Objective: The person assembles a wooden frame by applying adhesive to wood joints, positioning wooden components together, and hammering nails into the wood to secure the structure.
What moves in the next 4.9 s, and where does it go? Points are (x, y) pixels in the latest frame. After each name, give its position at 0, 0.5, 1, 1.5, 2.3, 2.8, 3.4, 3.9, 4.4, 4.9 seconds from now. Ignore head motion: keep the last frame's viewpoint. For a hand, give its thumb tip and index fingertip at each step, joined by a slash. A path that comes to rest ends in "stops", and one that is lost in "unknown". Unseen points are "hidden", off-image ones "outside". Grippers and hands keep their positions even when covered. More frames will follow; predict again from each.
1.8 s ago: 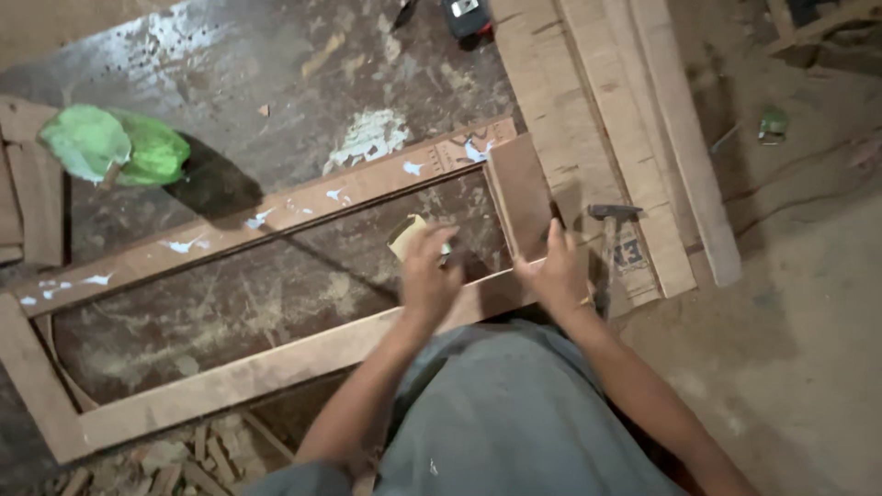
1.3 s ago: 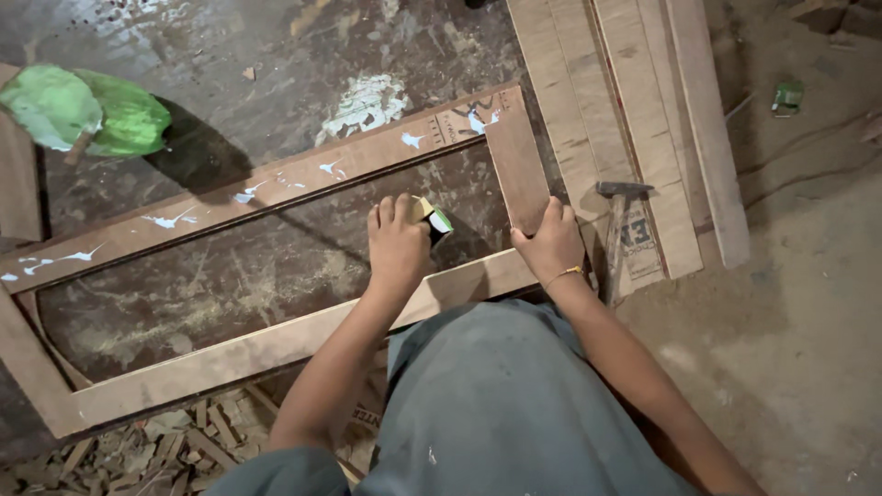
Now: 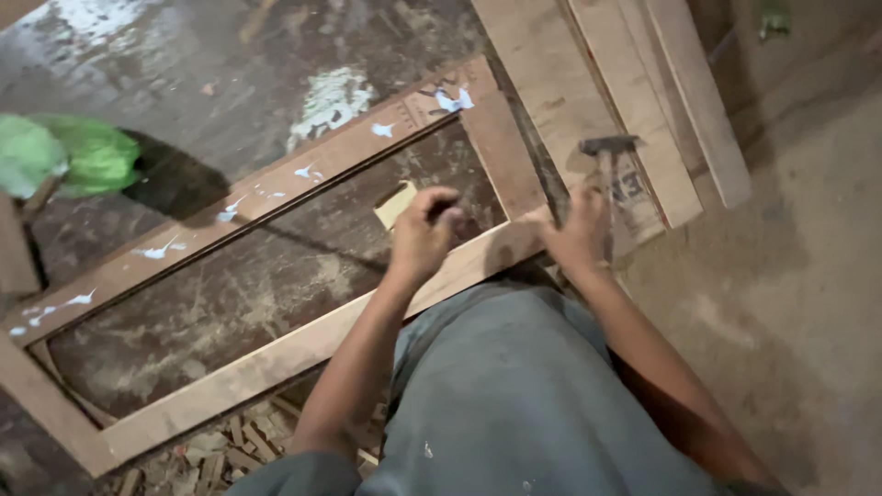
short plywood strip: (504, 157) (510, 141) (510, 138) (511, 139) (506, 137) (506, 138) (506, 132) (503, 136) (514, 145) (514, 145)
wooden-handled hammer: (608, 182) (629, 197) (596, 225) (583, 231) (585, 226) (604, 241) (583, 219) (599, 277) (593, 224) (528, 132)
left hand: (453, 210)/(454, 201) (542, 199)/(551, 192) (537, 197)/(540, 190) (537, 197)/(542, 190) (526, 182)/(538, 174) (528, 180)/(540, 174) (524, 183)/(537, 176) (525, 185)/(535, 179) (507, 195)/(526, 173) (406, 223)/(404, 219)
right hand: (534, 223)/(578, 182) (611, 257)/(623, 251) (594, 271)/(602, 280) (587, 274)/(599, 284) (583, 269)/(594, 278) (588, 277)/(597, 273) (579, 272)/(594, 287) (573, 272)/(584, 272) (580, 263)/(593, 265) (528, 185)/(539, 182)

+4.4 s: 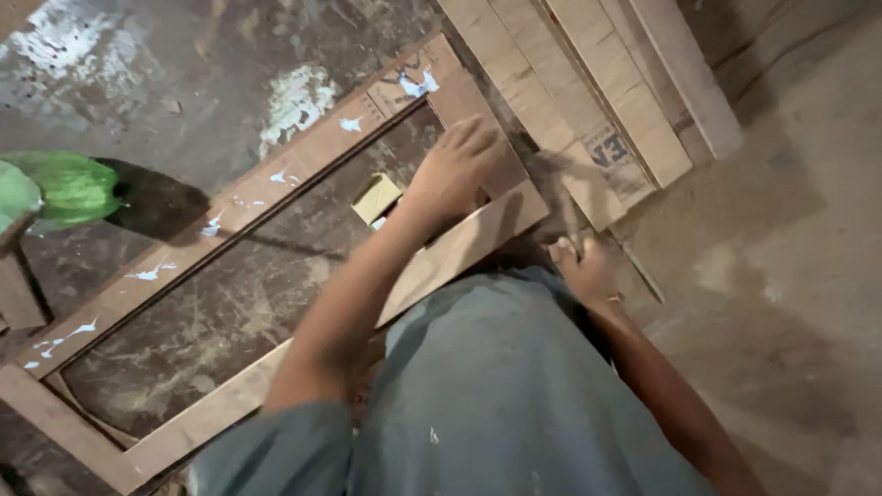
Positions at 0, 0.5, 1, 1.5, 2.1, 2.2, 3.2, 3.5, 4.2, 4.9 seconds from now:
wooden-handled hammer: (566, 207) (498, 115) (523, 133) (560, 93) (555, 102) (546, 115) (524, 119) (536, 118) (534, 115) (499, 123)
small green cardboard nail box: (380, 203) (379, 200) (337, 223) stops
left hand: (476, 183)/(493, 159) (375, 219)/(374, 215) (331, 233)/(323, 230) (427, 176)/(413, 158) (446, 129)/(442, 122) (454, 116)/(447, 112) (460, 116)/(444, 107) (468, 133)/(447, 135) (462, 133)/(447, 136) (462, 130)/(444, 133)
right hand: (560, 245)/(574, 246) (501, 169)/(512, 165) (522, 180)/(536, 177) (559, 152)/(573, 154) (566, 172)/(567, 160) (567, 176)/(562, 147) (559, 169)/(549, 125) (566, 166)/(561, 132) (563, 158)/(554, 125) (548, 162)/(529, 135)

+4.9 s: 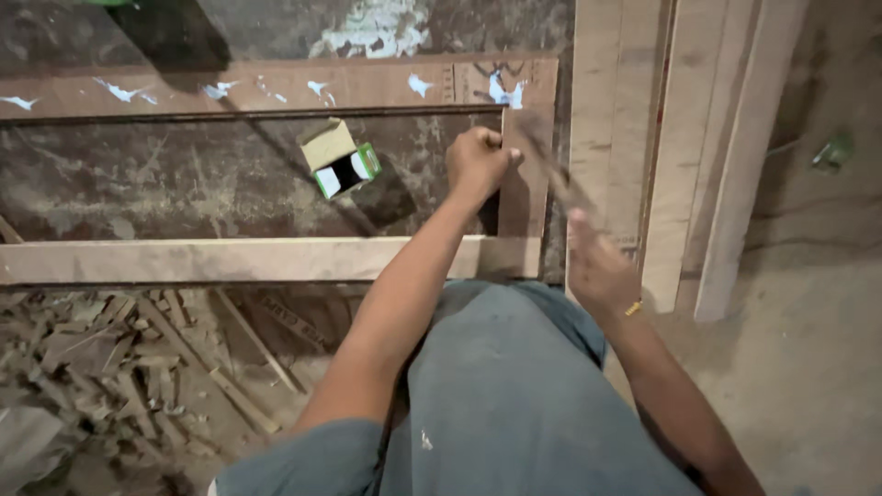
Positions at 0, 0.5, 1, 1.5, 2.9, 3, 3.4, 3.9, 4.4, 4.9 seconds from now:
wooden-handled hammer: (560, 179) (565, 178) (602, 193) (552, 183) (613, 185) (611, 188) (601, 183) (618, 177) (624, 192) (581, 168)
left hand: (517, 155)/(498, 146) (517, 155)/(498, 148) (517, 155)/(499, 145) (517, 152)/(497, 142) (546, 131)/(559, 123) (556, 128)/(564, 122) (557, 120)/(561, 117) (553, 166)/(505, 127) (546, 161)/(497, 126) (546, 154)/(496, 119)
right hand: (577, 240)/(580, 211) (576, 246)/(588, 214) (573, 244)/(594, 217) (571, 239)/(572, 208) (608, 253)/(633, 218) (607, 250)/(627, 213) (608, 242)/(619, 207) (618, 246)/(638, 214) (603, 248)/(629, 221) (595, 243)/(606, 211)

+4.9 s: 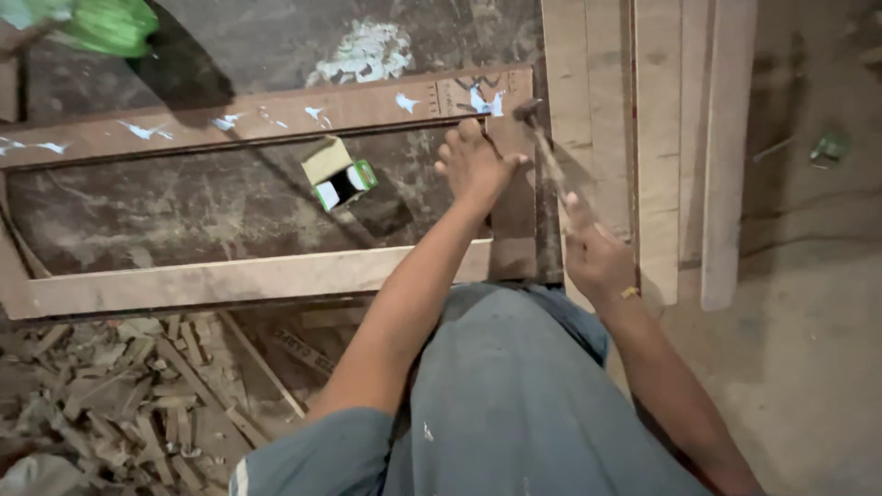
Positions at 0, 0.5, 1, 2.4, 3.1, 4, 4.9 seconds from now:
wooden-handled hammer: (553, 165) (570, 184) (599, 203) (579, 230) (585, 260) (581, 236) (567, 241)
small green cardboard nail box: (338, 176) (338, 176) (338, 176) (338, 176) (338, 176) (375, 169) (369, 157)
left hand: (522, 157)/(472, 128) (487, 168)/(470, 151) (330, 196)/(328, 191) (542, 171)/(543, 168) (529, 175)/(537, 169) (362, 180)/(360, 174) (519, 180)/(529, 174)
right hand: (576, 237)/(579, 202) (584, 250)/(588, 212) (590, 256)/(607, 234) (583, 295)/(594, 264) (571, 302)/(594, 283) (571, 293)/(583, 271) (556, 300)/(561, 293)

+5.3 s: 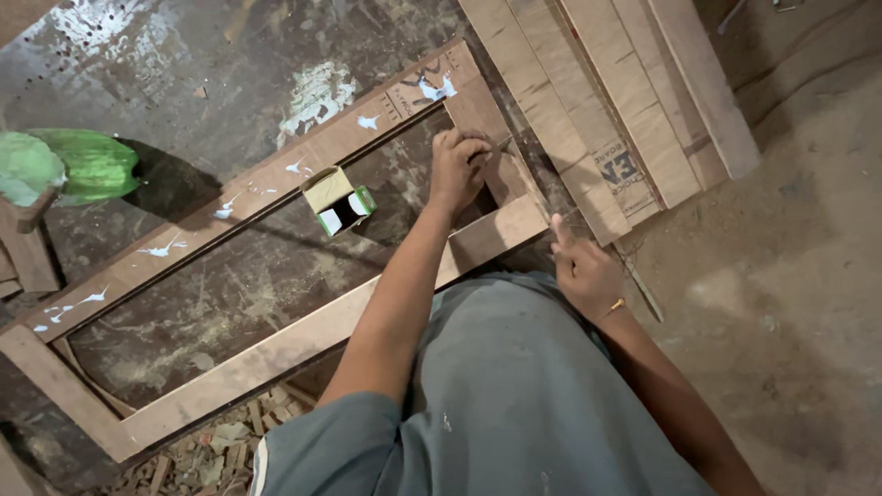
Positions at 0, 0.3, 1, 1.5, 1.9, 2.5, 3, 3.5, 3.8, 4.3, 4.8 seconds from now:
wooden-handled hammer: (531, 187) (534, 186) (542, 206) (528, 198) (554, 212) (565, 227) (558, 220) (556, 222) (574, 234) (548, 226) (590, 202)
small green cardboard nail box: (338, 203) (338, 203) (338, 203) (345, 205) (354, 190) stops
left hand: (485, 156)/(486, 150) (488, 154)/(487, 150) (342, 223)/(336, 218) (343, 221)/(340, 217) (346, 199)/(341, 201) (514, 194)/(520, 186) (519, 185)/(523, 176) (474, 185)/(475, 170) (352, 208)/(347, 203) (352, 205)/(348, 198) (351, 205)/(350, 197)
right hand: (555, 248)/(553, 216) (555, 246)/(555, 214) (547, 250)/(552, 227) (543, 247)/(545, 223) (546, 248)/(553, 224) (573, 277)/(585, 245) (575, 275)/(579, 240) (577, 275)/(578, 240) (577, 276)/(584, 250) (565, 277)/(571, 250) (591, 266)/(609, 239)

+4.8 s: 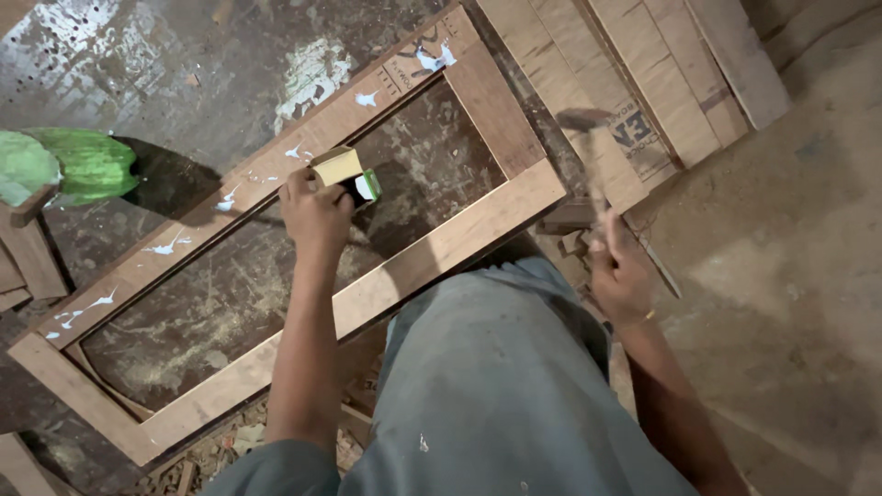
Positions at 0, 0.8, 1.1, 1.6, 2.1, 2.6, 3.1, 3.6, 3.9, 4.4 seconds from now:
wooden-handled hammer: (594, 176) (556, 203) (581, 211) (574, 207) (570, 203) (595, 232) (581, 227) (599, 202) (546, 207) (577, 218)
left hand: (342, 195)/(340, 187) (357, 176)/(358, 175) (494, 177)/(497, 168) (533, 170)/(536, 163) (528, 166)/(531, 158) (505, 168)/(509, 152) stops
right hand: (598, 246)/(617, 216) (574, 257)/(572, 223) (586, 264)/(594, 232) (586, 270)/(593, 235) (593, 273)/(596, 237) (584, 273)/(601, 251) (581, 279)/(596, 256) (586, 263)/(609, 235) (567, 279)/(567, 256) (581, 269)/(588, 247)

